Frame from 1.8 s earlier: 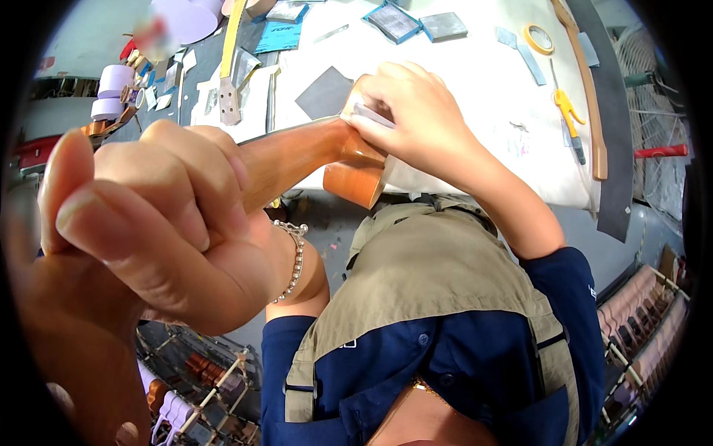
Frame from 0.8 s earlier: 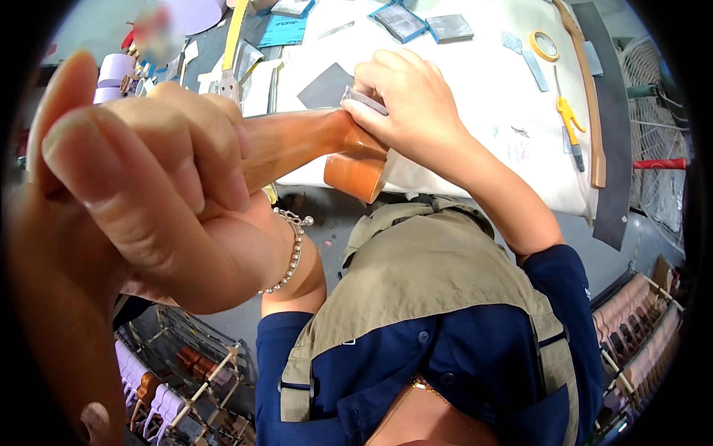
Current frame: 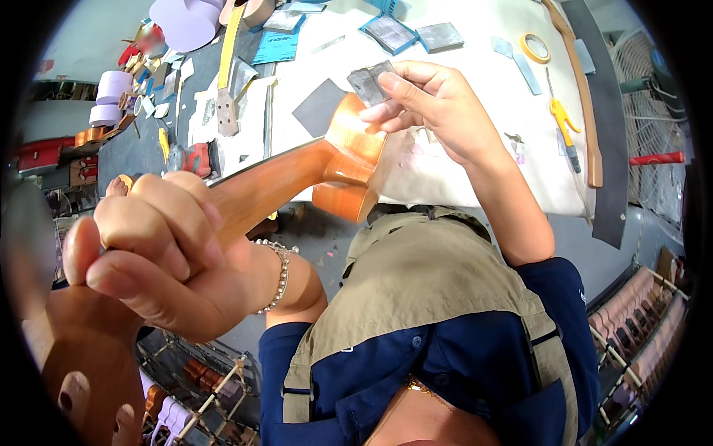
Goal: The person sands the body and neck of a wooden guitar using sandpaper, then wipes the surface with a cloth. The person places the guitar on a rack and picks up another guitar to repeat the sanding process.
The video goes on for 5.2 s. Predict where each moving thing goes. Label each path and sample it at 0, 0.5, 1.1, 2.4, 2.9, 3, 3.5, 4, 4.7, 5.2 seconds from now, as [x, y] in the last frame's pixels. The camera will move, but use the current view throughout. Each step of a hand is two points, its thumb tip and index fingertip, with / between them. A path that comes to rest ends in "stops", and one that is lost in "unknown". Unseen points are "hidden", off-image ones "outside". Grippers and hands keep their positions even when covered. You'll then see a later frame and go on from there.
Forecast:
small wooden guitar: [345, 163] [306, 202] [304, 191] [233, 223] [307, 221] [322, 217] [321, 219] [308, 204] [319, 166] [331, 168]
small gray folded sandpaper: [373, 83] [324, 118] [326, 129] [387, 100] [350, 126] [350, 126] [351, 122] [348, 120] [333, 115] [345, 118]
left hand: [95, 280]/[96, 229] [146, 363]/[136, 342] [145, 359]/[139, 341] [115, 315]/[93, 274] [98, 214]/[102, 128] [106, 201]/[112, 113] [114, 190]/[108, 103] [102, 177]/[107, 102] [102, 112]/[106, 54] [107, 100]/[116, 39]
right hand: [384, 74]/[369, 88] [343, 138]/[322, 95] [335, 139]/[330, 112] [386, 105]/[373, 73] [359, 133]/[368, 124] [359, 135]/[371, 126] [362, 125]/[366, 120] [353, 125]/[371, 123] [338, 113]/[360, 108] [334, 104]/[359, 100]

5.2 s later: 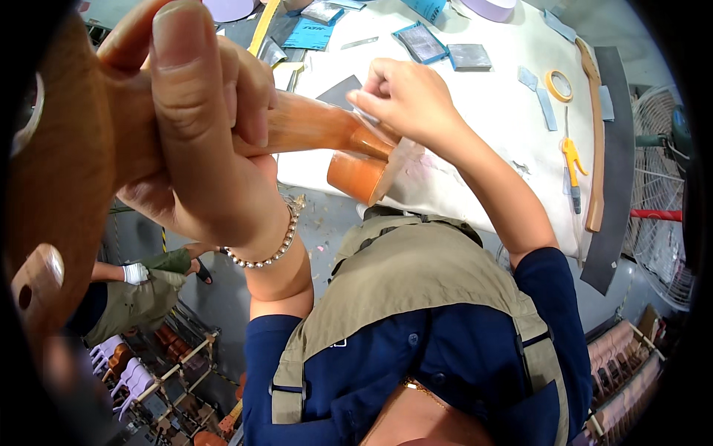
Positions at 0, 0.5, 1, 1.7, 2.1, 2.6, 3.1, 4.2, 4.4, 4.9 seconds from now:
small wooden guitar: [356, 143] [360, 147] [357, 137] [362, 145] [359, 160] [373, 175] [371, 175] [373, 205] [381, 203] [384, 196]
small gray folded sandpaper: [365, 115] [361, 116] [369, 113] [380, 110] [373, 108] [366, 107] hidden hidden hidden [371, 116]
left hand: [177, 33]/outside [170, 56]/[183, 1] [182, 20]/outside [186, 36]/outside [187, 48]/outside [202, 26]/outside [208, 19]/outside [176, 85]/[175, 43] [188, 67]/[186, 30] [169, 108]/[172, 47]
right hand: [357, 100]/[382, 101] [366, 111]/[380, 114] [376, 111]/[391, 116] [363, 96]/[387, 100] [363, 110]/[384, 112] [356, 95]/[373, 97] [361, 108]/[386, 107] [354, 111]/[376, 113] [353, 105]/[373, 104] [371, 122]/[378, 115]

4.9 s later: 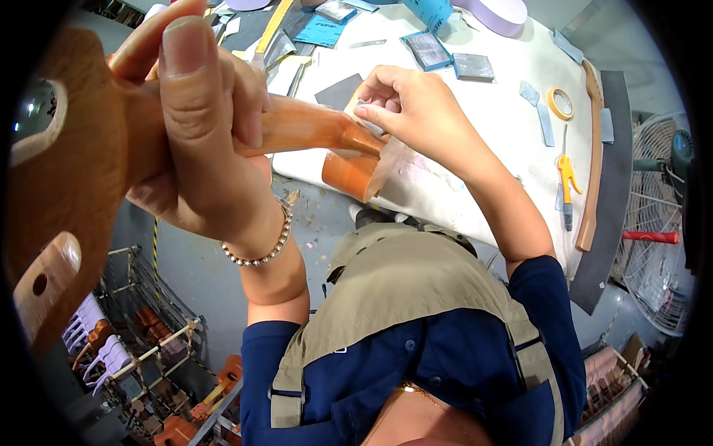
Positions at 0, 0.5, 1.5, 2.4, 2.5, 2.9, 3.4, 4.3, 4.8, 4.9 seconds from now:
small wooden guitar: [350, 143] [313, 138] [299, 197] [306, 217] [297, 213] [308, 193] [320, 187] [344, 160] [387, 157] [390, 161]
small gray folded sandpaper: [365, 105] [354, 119] hidden hidden hidden [349, 128] [363, 122] [374, 84] [462, 109] [468, 111]
left hand: [184, 41]/[193, 5] [185, 43]/[191, 18] [155, 114]/[162, 68] [128, 133]/[140, 81] [129, 142]/[139, 84] [139, 135]/[152, 69] [142, 124]/[157, 71] [173, 40]/[183, 12] [166, 70]/[168, 26] [143, 99]/[152, 45]
right hand: [365, 111]/[372, 105] [356, 107]/[361, 109] [353, 119]/[357, 116] [345, 116]/[353, 116] [347, 115]/[354, 116] [351, 112]/[362, 111] [351, 102]/[365, 103] [362, 65]/[375, 63] [458, 87]/[458, 91] [465, 91]/[462, 94]

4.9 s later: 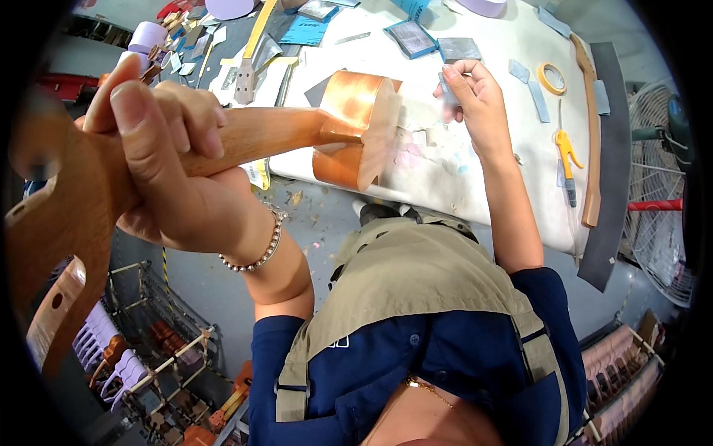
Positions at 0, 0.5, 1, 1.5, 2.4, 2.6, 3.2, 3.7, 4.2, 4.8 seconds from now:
small wooden guitar: [348, 129] [372, 132] [329, 156] [309, 167] [334, 150] [328, 155] [339, 166] [325, 193] [327, 199] [349, 173]
small gray folded sandpaper: [448, 88] [445, 94] [343, 150] [334, 159] [470, 125] [493, 142] stops
light blue sandpaper strip: [539, 101] [539, 101] [539, 101] [539, 101] [539, 101] [539, 101] [533, 84] [379, 166] [344, 142] [318, 140]
left hand: [129, 97]/[135, 57] [137, 227]/[180, 73] [178, 349]/[131, 248] [194, 362]/[161, 243] [185, 299]/[191, 235] [162, 259]/[180, 234] [183, 224]/[194, 200] [203, 264]/[215, 252] [218, 268]/[227, 265] [218, 225]/[227, 224]
right hand: [444, 70]/[443, 74] [441, 90]/[437, 80] [351, 157]/[351, 147] [337, 158]/[349, 154] [456, 120]/[460, 121] [488, 141]/[496, 131] [531, 102]/[529, 101] [384, 190]/[374, 167] [363, 186]/[336, 156] [367, 174]/[322, 167]

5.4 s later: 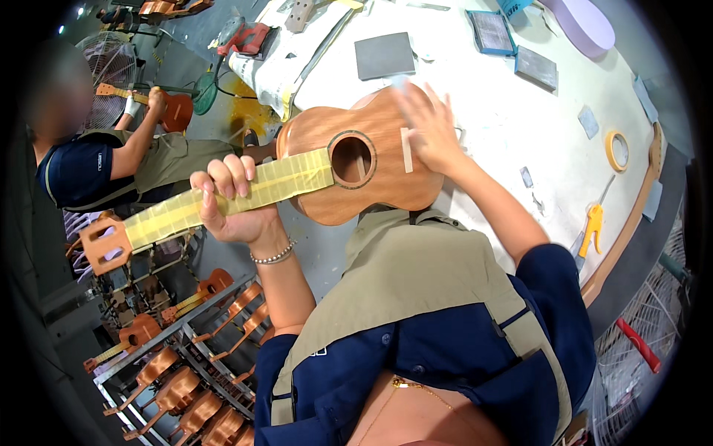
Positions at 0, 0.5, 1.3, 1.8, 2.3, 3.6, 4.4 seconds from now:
small wooden guitar: [356, 158] [346, 169] [348, 168] [346, 166] [342, 165] [340, 155] [332, 170]
light blue sandpaper strip: [403, 91] [380, 95] [350, 181] [407, 167] [326, 181] [295, 212] [499, 152]
left hand: [205, 196]/[211, 193] [210, 222]/[217, 223] [213, 216]/[224, 220] [209, 204]/[220, 207] [203, 201]/[216, 204] [201, 180]/[219, 176] [155, 197]/[178, 130]
right hand: [386, 139]/[382, 96] [373, 127]/[370, 96] [379, 208]/[365, 173] [392, 205]/[400, 161] [330, 234]/[332, 175] [358, 227]/[318, 211] [482, 169]/[500, 125]

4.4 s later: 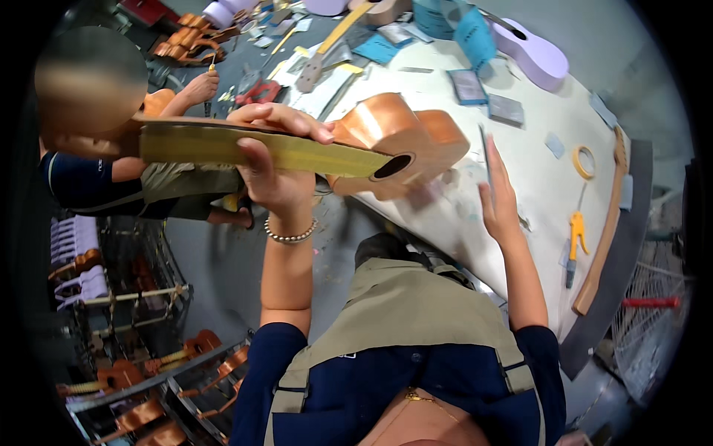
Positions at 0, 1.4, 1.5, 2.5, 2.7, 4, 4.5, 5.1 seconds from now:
small wooden guitar: [384, 147] [379, 153] [378, 150] [350, 176] [335, 201] [357, 179] [389, 162] [389, 160]
light blue sandpaper strip: [486, 154] [391, 117] [381, 116] [390, 144] [403, 135] [415, 121] [501, 128] [513, 141]
left hand: [232, 149]/[262, 109] [249, 188]/[263, 190] [253, 182]/[265, 189] [213, 219]/[235, 218] [243, 235]/[254, 236] [284, 218]/[268, 222] [293, 243]/[279, 248] [310, 246]/[297, 253]
right hand: [473, 185]/[483, 145] [389, 189]/[395, 120] [384, 188]/[385, 117] [376, 192]/[376, 138] [401, 166]/[397, 128] [417, 145]/[413, 113] [494, 138]/[513, 115] [496, 203]/[504, 202]

